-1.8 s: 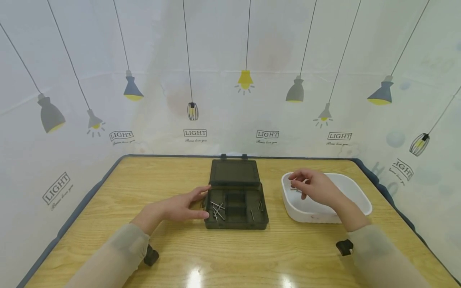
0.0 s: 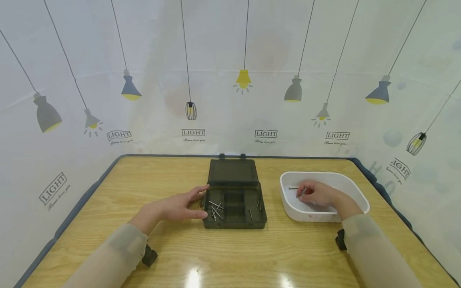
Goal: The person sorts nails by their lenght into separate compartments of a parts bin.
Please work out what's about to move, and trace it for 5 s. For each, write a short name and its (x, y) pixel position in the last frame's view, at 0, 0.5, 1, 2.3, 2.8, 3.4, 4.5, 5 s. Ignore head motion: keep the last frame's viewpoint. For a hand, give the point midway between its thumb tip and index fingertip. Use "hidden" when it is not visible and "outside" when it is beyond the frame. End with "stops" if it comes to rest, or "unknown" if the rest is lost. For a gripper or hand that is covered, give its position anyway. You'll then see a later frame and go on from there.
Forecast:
short metal nail: (299, 197) (299, 197) (301, 193) (270, 188) (259, 190) (254, 193) (246, 212) (246, 212)
right hand: (296, 195) (297, 195) (298, 192) (269, 186) (259, 188) (255, 190) (290, 177) (289, 185)

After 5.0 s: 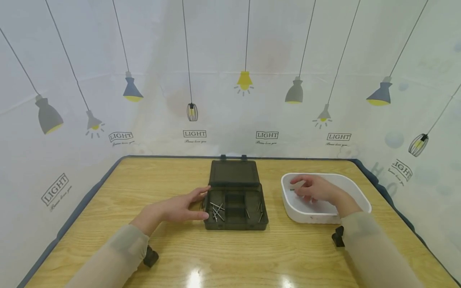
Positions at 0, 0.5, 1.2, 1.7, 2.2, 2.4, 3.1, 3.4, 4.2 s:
short metal nail: (294, 190) (294, 190) (295, 196) (295, 196) (295, 197) (295, 198) (297, 198) (297, 193) (277, 185)
right hand: (290, 186) (290, 192) (292, 195) (293, 195) (294, 196) (294, 196) (295, 196) (294, 193) (276, 183)

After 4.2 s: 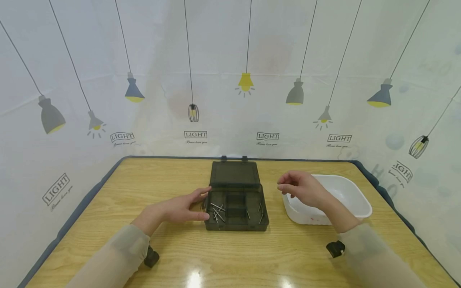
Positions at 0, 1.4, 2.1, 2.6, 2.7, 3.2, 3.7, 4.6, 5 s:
short metal nail: (278, 186) (252, 214) stops
dark translucent hinged parts bin lid: (235, 173) (235, 173) (235, 173) (235, 172) (235, 172) (235, 172) (234, 172) (234, 163) (234, 162)
right hand: (277, 184) (255, 192) (257, 170) (256, 171) (256, 172) (259, 177) (258, 177) (258, 166) (259, 162)

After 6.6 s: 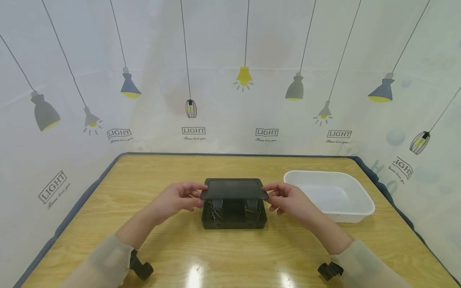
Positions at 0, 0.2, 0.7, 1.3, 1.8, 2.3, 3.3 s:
dark translucent hinged parts bin lid: (234, 189) (234, 193) (233, 199) stops
left hand: (207, 193) (207, 199) (208, 205) (208, 207) (209, 207) (219, 204) (224, 212)
right hand: (263, 192) (264, 197) (261, 205) (260, 208) (259, 208) (247, 208) (243, 214)

